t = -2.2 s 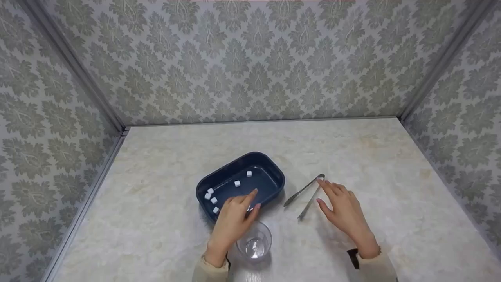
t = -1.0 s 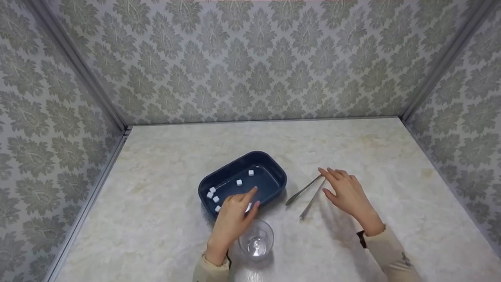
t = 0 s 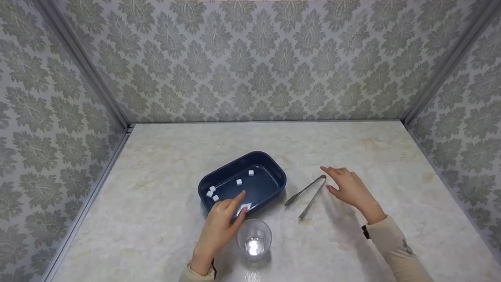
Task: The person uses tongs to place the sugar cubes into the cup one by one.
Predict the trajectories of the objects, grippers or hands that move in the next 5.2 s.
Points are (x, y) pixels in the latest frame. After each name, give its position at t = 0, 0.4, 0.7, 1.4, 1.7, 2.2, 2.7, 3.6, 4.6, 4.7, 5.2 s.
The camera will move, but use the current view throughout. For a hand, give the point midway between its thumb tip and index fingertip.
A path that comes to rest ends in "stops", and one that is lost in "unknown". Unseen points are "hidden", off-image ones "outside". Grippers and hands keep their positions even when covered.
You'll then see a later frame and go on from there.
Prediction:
metal tongs: (306, 195) (306, 195) (306, 195) (306, 195) (306, 195) (306, 195) (305, 195) (305, 199) (310, 204) (311, 203) (315, 201)
left hand: (242, 199) (237, 205) (238, 211) (249, 226) (251, 230) (253, 232) (253, 233) stops
right hand: (319, 175) (319, 175) (319, 175) (315, 176) (314, 178) (311, 182) (308, 182) (309, 192) (319, 202) stops

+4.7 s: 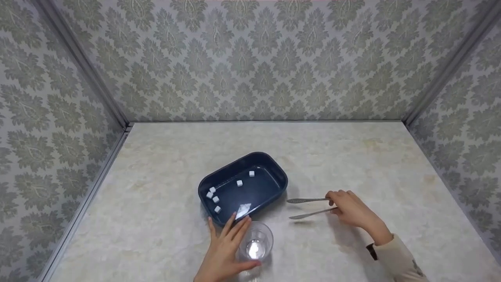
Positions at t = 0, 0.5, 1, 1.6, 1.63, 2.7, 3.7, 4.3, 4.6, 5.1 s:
metal tongs: (313, 206) (318, 204) (320, 197) (314, 189) (313, 188) (291, 174) (272, 175) (265, 178) (262, 179) (258, 183)
right hand: (322, 204) (325, 204) (321, 203) (314, 197) (313, 197) (294, 180) (275, 179) (267, 181) (265, 182) (261, 184)

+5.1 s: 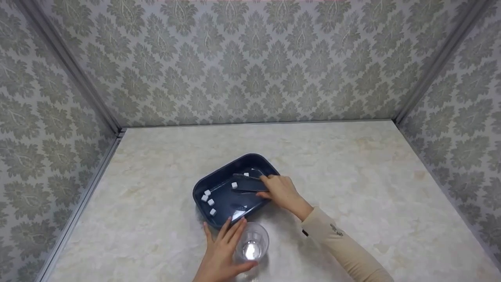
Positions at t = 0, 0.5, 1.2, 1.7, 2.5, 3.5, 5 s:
metal tongs: (252, 184) (250, 183) (249, 185) (249, 186) (253, 183) (265, 179) (280, 199)
white sugar cube: (234, 186) (234, 186) (234, 186) (234, 186) (237, 184) (247, 177) (253, 195)
right hand: (255, 185) (253, 185) (253, 187) (254, 188) (259, 185) (273, 183) (291, 201)

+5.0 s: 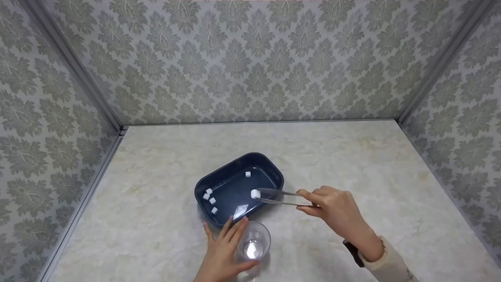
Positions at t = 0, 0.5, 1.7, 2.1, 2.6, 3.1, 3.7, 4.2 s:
metal tongs: (282, 198) (283, 211) (280, 229) (280, 231) (281, 231) (281, 230) (281, 221) (282, 210)
white sugar cube: (255, 193) (255, 209) (251, 230) (252, 232) (255, 253) stops
right hand: (293, 200) (293, 214) (288, 230) (288, 231) (288, 231) (288, 230) (287, 221) (287, 211)

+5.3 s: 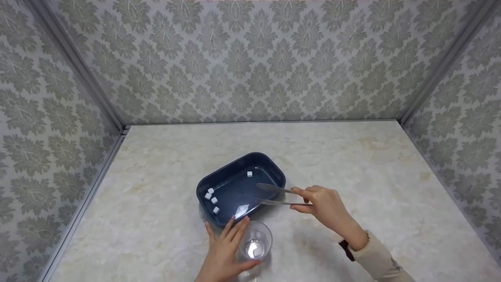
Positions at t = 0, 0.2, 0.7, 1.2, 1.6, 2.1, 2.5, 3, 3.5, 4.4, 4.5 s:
metal tongs: (284, 197) (284, 193) (283, 188) (282, 184) (281, 183) (279, 181) (276, 179) (273, 177) (269, 174) (262, 174) (262, 174)
right hand: (286, 198) (286, 195) (284, 191) (284, 187) (284, 186) (282, 183) (280, 181) (276, 179) (273, 175) (267, 178) (267, 177)

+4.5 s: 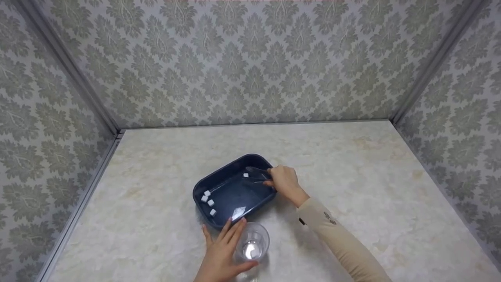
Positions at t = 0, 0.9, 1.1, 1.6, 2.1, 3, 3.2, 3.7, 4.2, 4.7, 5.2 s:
metal tongs: (258, 175) (256, 176) (256, 175) (256, 175) (258, 175) (262, 174) (264, 173) (269, 173) (273, 176) (274, 179) (275, 184)
right hand: (263, 178) (263, 179) (264, 179) (264, 180) (265, 178) (268, 177) (269, 177) (275, 178) (277, 178) (279, 181) (280, 187)

